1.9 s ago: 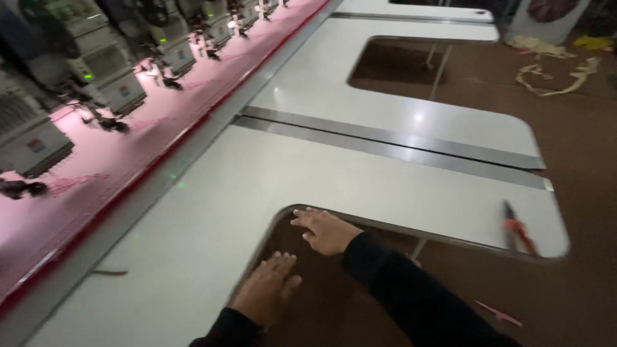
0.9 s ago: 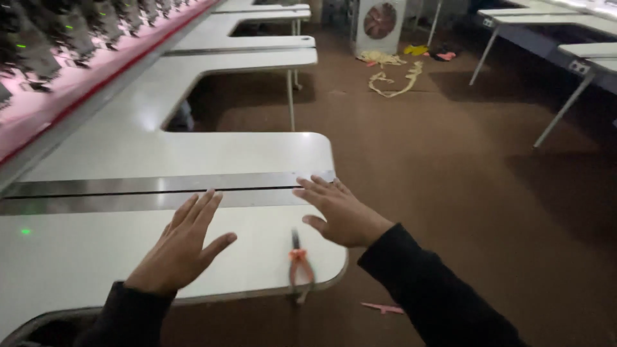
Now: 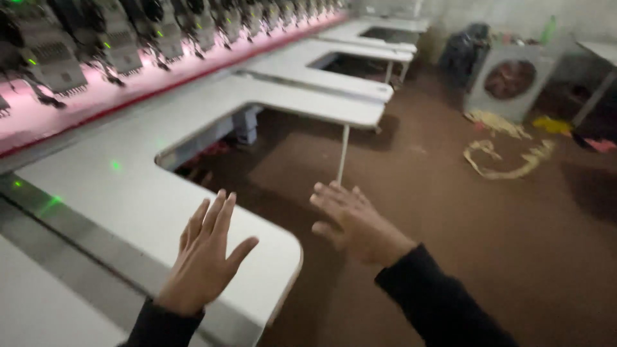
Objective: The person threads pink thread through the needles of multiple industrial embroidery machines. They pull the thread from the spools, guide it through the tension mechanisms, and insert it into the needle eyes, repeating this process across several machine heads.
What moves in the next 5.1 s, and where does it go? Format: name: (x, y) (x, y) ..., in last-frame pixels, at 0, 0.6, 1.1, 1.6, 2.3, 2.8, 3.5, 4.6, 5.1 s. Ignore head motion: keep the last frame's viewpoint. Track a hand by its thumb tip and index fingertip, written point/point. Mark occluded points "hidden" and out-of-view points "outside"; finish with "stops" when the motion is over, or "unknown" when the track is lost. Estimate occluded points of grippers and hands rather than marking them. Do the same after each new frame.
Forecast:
left hand: (255, 239)/(232, 196) (273, 126)/(248, 110) (255, 84)/(227, 78) (181, 95)/(155, 91) (80, 91)/(66, 96) (10, 111)/(8, 116) outside outside outside
right hand: (316, 228)/(311, 197) (310, 121)/(299, 108) (267, 87)/(253, 81) (191, 89)/(175, 86) (98, 84)/(81, 83) (31, 104)/(17, 106) outside outside outside

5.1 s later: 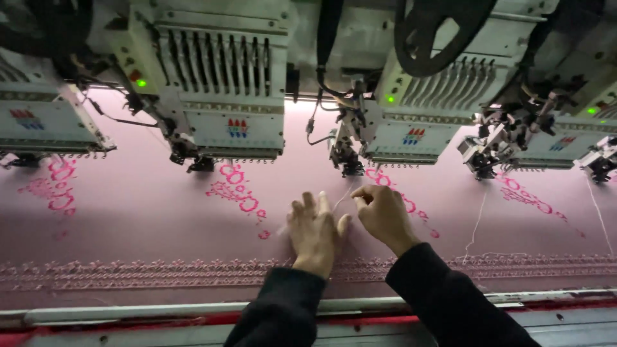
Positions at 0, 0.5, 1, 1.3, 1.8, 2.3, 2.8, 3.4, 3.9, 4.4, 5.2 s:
thin pale pink thread: (342, 200) (369, 220) (368, 211) (384, 210) (364, 260) (356, 263) (351, 264) (354, 249) (346, 255) (333, 251) (325, 263)
thin pale pink thread: (477, 222) (477, 222) (477, 222) (477, 222) (477, 222) (477, 222) (477, 222) (477, 222) (477, 222) (477, 222) (425, 225)
left hand: (349, 220)/(321, 195) (371, 231)/(377, 228) (366, 210)/(375, 210) (386, 196)/(388, 197) (336, 202)/(342, 201) (333, 206)/(339, 204) (360, 209)/(367, 208) (357, 225)/(377, 219) (331, 206)/(346, 197) (308, 200)/(318, 186) (372, 239)/(376, 238)
right hand: (358, 199)/(351, 194) (364, 186)/(354, 189) (367, 177)/(362, 172) (386, 187)/(394, 188) (365, 182)/(375, 185) (377, 199)/(368, 194) (375, 249)/(366, 262) (358, 166)/(359, 167) (338, 216)/(335, 223) (360, 227)/(355, 222) (419, 205)/(407, 215)

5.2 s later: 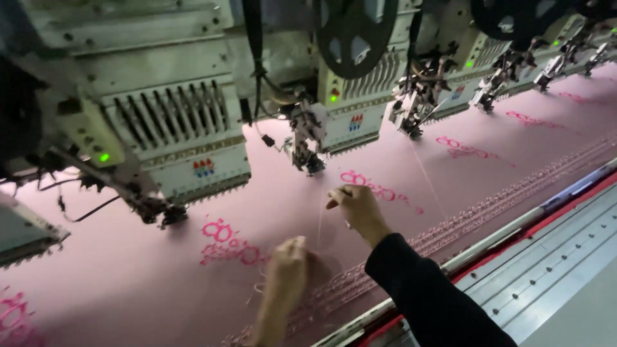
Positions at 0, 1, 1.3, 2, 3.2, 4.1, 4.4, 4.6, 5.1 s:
thin pale pink thread: (260, 285) (291, 295) (284, 298) (269, 299) (252, 289) hidden hidden hidden hidden
thin pale pink thread: (320, 220) (350, 215) (349, 220) (340, 229) hidden hidden hidden hidden hidden
thin pale pink thread: (429, 183) (429, 183) (429, 183) (429, 183) (414, 184) (427, 198) (423, 201) (407, 205) (397, 225)
left hand: (301, 242)/(308, 237) (341, 243)/(358, 235) (330, 251)/(346, 244) (320, 262)/(335, 257) (305, 239)/(320, 235) (336, 224)/(328, 241) (332, 230)/(344, 223) (307, 225)/(316, 220) (304, 248)/(306, 240)
right hand: (332, 193)/(326, 206) (334, 167)/(338, 166) (361, 165)/(360, 180) (356, 193)/(357, 198) (349, 227)/(344, 240) (366, 206)/(357, 210) (376, 215)/(364, 213) (368, 228)/(369, 233) (348, 193)/(338, 194)

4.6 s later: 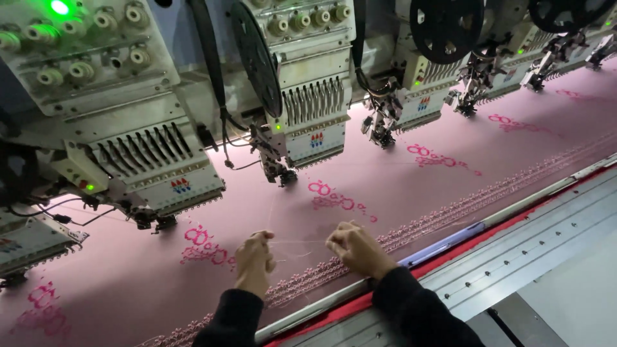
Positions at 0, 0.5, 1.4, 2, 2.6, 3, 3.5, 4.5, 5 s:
thin pale pink thread: (294, 244) (285, 263) (305, 243) (299, 218) (295, 218) (296, 219) (296, 218) (296, 217) (302, 212)
left hand: (265, 240)/(273, 236) (264, 262)/(265, 255) (294, 258)/(303, 260) (284, 188)/(285, 182) (287, 189)/(287, 188) (282, 192)/(284, 185) (283, 189)/(284, 182) (281, 186)/(285, 184) (294, 200)/(293, 201)
right hand: (327, 244)/(330, 249) (305, 210)/(297, 210) (315, 208)/(312, 217) (310, 209)/(316, 214) (299, 215)/(306, 213) (305, 212)/(309, 212) (305, 212)/(309, 212) (301, 213)/(308, 212) (302, 208)/(309, 211)

